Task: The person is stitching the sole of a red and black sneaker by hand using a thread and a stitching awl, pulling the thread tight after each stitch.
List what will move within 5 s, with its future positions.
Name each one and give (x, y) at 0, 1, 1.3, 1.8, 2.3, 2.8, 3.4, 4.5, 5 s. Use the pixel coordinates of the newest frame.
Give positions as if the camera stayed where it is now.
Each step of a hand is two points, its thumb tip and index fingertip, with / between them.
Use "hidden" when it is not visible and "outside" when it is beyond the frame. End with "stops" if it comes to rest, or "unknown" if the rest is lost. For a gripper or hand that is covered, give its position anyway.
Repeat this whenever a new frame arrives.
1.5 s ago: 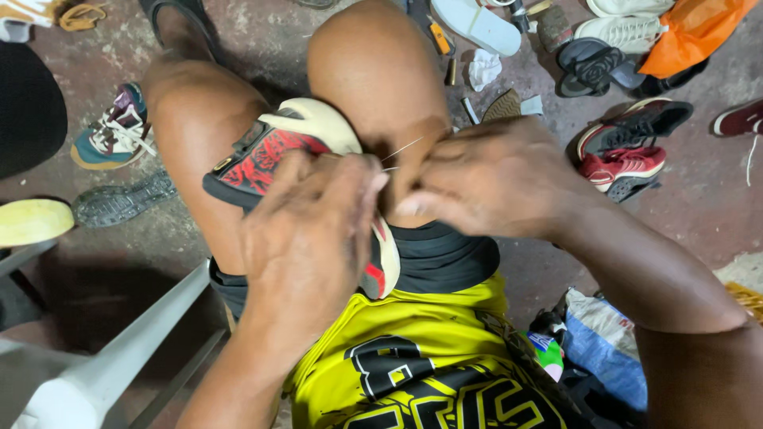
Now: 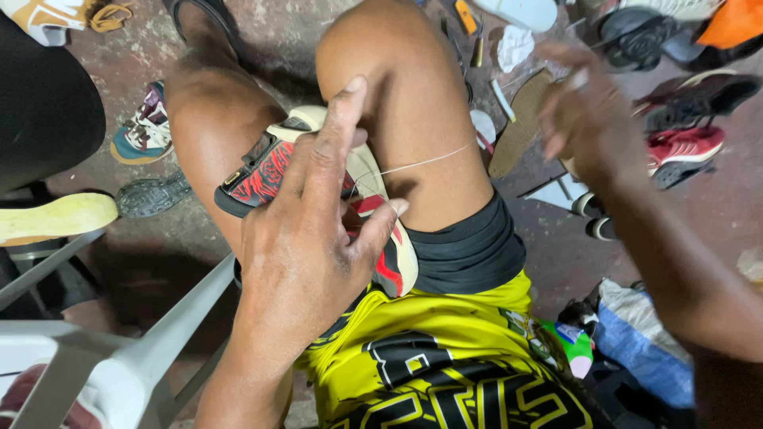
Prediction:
red and black sneaker: (292, 173) (319, 201) (310, 200) (322, 205) (329, 197) (332, 195) (330, 199) (320, 189) (327, 189)
wooden-handled stitching awl: hidden (402, 215) (395, 205) (402, 199) (404, 196) (416, 208) (446, 195) (380, 107) (483, 125)
white stitching thread: (411, 166) (383, 196) (378, 187) (203, 233) (239, 211) (405, 165) (395, 194) (346, 187) (415, 167)
left hand: (402, 209)/(345, 83) (296, 228)/(291, 221) (266, 237)/(256, 259) (128, 239)/(115, 283) (320, 232)/(311, 223) (320, 223)/(300, 242) (293, 221)/(288, 217) (287, 226)/(261, 261) (157, 241)/(164, 236)
right hand: (550, 103)/(544, 62) (359, 251)/(359, 156) (348, 242)/(357, 150) (351, 241)/(365, 154) (357, 233)/(367, 145) (383, 247)/(399, 134) (414, 200)/(431, 191) (338, 110)/(355, 130) (505, 63)/(474, 87)

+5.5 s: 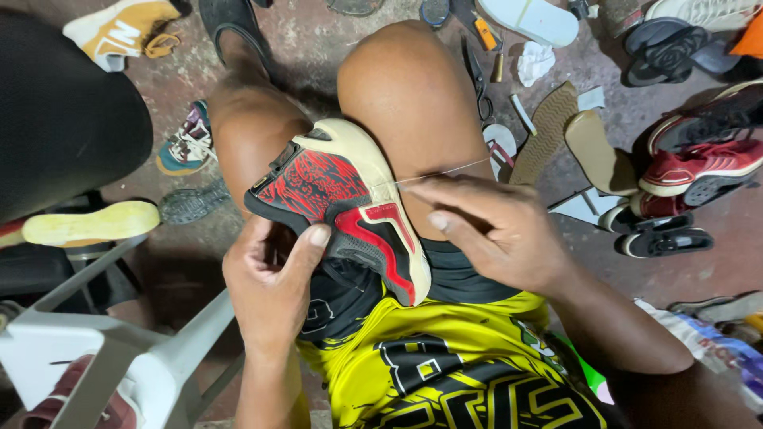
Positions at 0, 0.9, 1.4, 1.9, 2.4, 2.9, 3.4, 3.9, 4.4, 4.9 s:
red and black sneaker: (346, 205) (346, 203) (333, 200) (329, 190) (312, 213) (323, 206) (327, 203) (328, 206) (344, 210) (324, 217)
wooden-handled stitching awl: (447, 194) (413, 193) (398, 173) (373, 172) (392, 185) (401, 175) (406, 170) (410, 166) hidden hidden
white stitching thread: (441, 172) (441, 172) (441, 172) (441, 172) (224, 221) (297, 231) (261, 241) (246, 225) (304, 247) (247, 230)
left hand: (314, 231)/(309, 211) (318, 212)/(329, 197) (325, 216)/(329, 199) (332, 210)/(337, 194) (284, 237)/(275, 224) (268, 222)/(284, 214) (214, 239)/(229, 228) (302, 279)/(298, 234) (328, 316)/(308, 295) (300, 250)/(294, 232)
right hand: (442, 212)/(425, 180) (429, 205)/(402, 182) (432, 205)/(396, 180) (403, 200)/(377, 174) (377, 193)/(371, 177) (375, 188)/(377, 171) (385, 186)/(387, 169) (385, 186)/(384, 162) (406, 181)/(390, 166) (387, 179)/(379, 163)

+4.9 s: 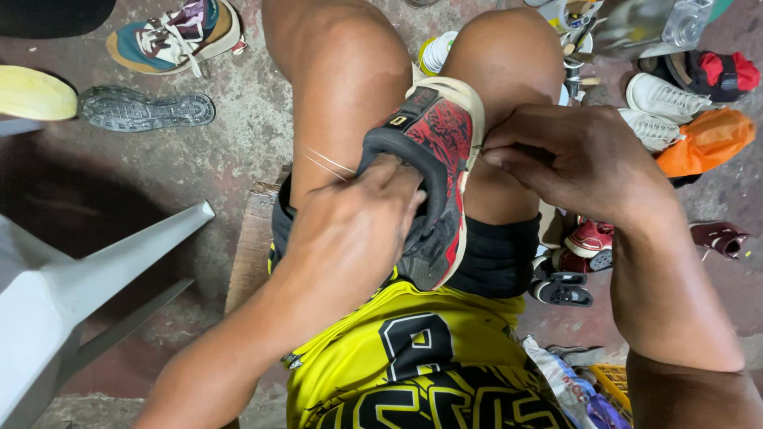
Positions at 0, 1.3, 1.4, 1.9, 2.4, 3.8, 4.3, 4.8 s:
red and black sneaker: (432, 176) (432, 171) (431, 170) (430, 169) (426, 166) (421, 171) (451, 160) (429, 168)
wooden-handled stitching awl: hidden hidden (491, 158) (494, 153) (497, 148) (533, 145) (547, 186) (529, 194)
white stitching thread: (328, 163) hidden hidden (334, 151) (478, 150) (497, 164) (348, 170) (550, 163)
left hand: (412, 200)/(409, 180) (417, 181)/(431, 164) (420, 183)/(430, 161) (415, 175)/(428, 156) (409, 173)/(414, 169) (376, 175)/(356, 198) (294, 156)/(268, 208) (395, 201)/(386, 174)
right hand: (502, 162)/(497, 144) (503, 179)/(506, 161) (504, 178)/(505, 160) (490, 182)/(505, 155) (480, 167)/(543, 161) (537, 172)/(533, 163) (490, 197)/(516, 120) (517, 197)/(515, 158)

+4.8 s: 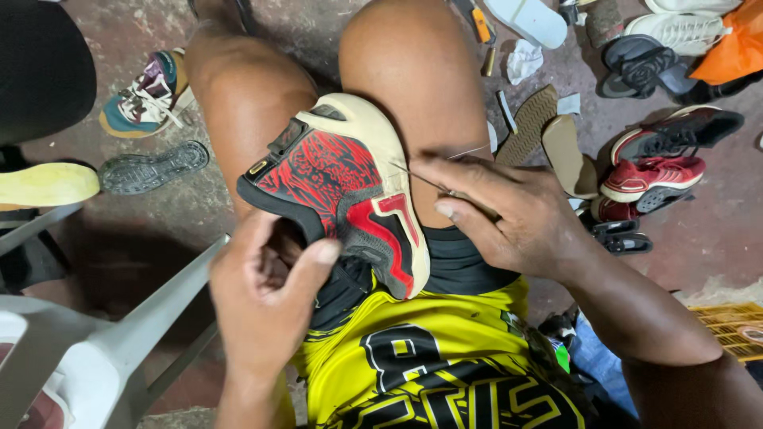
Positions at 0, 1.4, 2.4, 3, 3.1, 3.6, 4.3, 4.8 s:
red and black sneaker: (342, 191) (345, 197) (356, 201) (356, 197) (353, 196) (350, 196) (345, 190) (342, 195)
wooden-handled stitching awl: (451, 192) hidden (442, 164) (449, 167) (450, 166) (407, 163) stops
white stitching thread: (465, 153) hidden (232, 216) (293, 235) (292, 245) (245, 204) (239, 201) (234, 205)
left hand: (313, 236)/(299, 211) (330, 222)/(341, 204) (156, 223)/(145, 223) (257, 244)/(270, 244) (232, 234)/(259, 239) (327, 198)/(343, 185) (335, 197)/(339, 175) (334, 199)/(338, 182)
right hand: (442, 197)/(423, 158) (413, 197)/(398, 168) (432, 178)/(419, 161) (426, 181)/(424, 159) (422, 182)/(423, 159) (425, 185)/(426, 161) (428, 186)/(420, 158) (391, 180)/(449, 157)

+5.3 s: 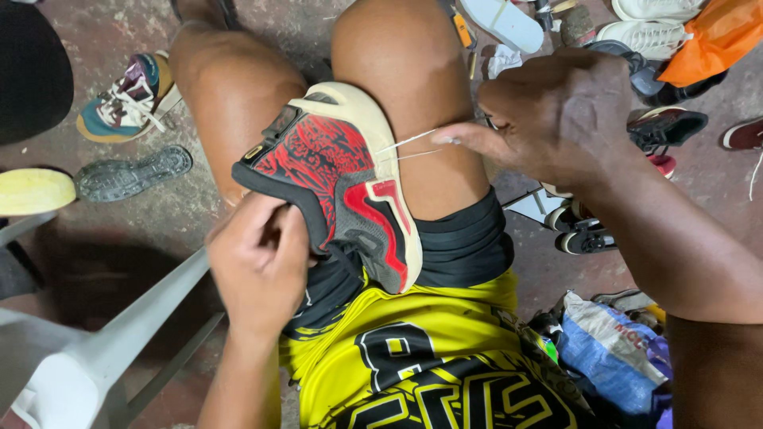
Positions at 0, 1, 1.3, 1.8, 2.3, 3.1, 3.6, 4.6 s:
red and black sneaker: (340, 182) (353, 159) (372, 174) (339, 147) (328, 155) (352, 189) (340, 196) (363, 188)
wooden-handled stitching awl: (406, 148) (423, 152) (429, 158) (423, 169) (452, 157) (502, 137) (432, 179) (444, 160)
white stitching thread: (409, 142) (436, 191) (412, 157) (391, 181) (435, 139) (449, 153) (411, 174) (254, 215)
left hand: (294, 205)/(300, 201) (396, 158)/(393, 138) (381, 163)/(383, 111) (423, 204)/(404, 63) (434, 207)/(399, 66) (245, 235)/(266, 216) (290, 218)/(286, 218) (164, 229)/(180, 229)
right hand: (443, 148)/(516, 127) (428, 214)/(449, 154) (423, 170)/(434, 159) (404, 175)/(411, 161) (632, 69)/(634, 62) (487, 167)/(463, 107) (372, 216)/(386, 120) (389, 204)/(412, 107)

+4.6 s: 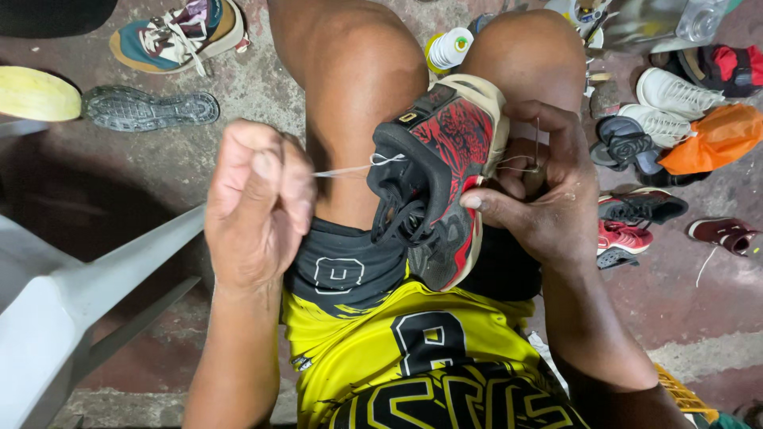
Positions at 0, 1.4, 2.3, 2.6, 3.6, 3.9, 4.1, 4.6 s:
red and black sneaker: (441, 176) (440, 168) (432, 165) (430, 166) (423, 169) (438, 165) (443, 167) (420, 190)
wooden-handled stitching awl: (533, 170) (521, 172) (513, 170) (505, 169) (525, 148) (555, 185) (623, 159) (494, 125)
white stitching thread: (358, 167) (508, 161) (355, 178) (329, 163) (341, 152) (510, 167) (540, 155) (568, 112)
left hand: (270, 152)/(278, 158) (409, 197)/(411, 173) (335, 171)/(296, 192) (293, 149)/(280, 164) (400, 182)/(376, 200) (404, 193)/(404, 171) (424, 187)/(427, 150) (423, 193)/(415, 185)
right hand: (463, 197)/(516, 115) (447, 194)/(496, 113) (436, 197)/(492, 113) (435, 196)/(489, 111) (498, 199)/(537, 128) (518, 183)/(533, 183) (589, 150)/(586, 170) (457, 105)/(473, 120)

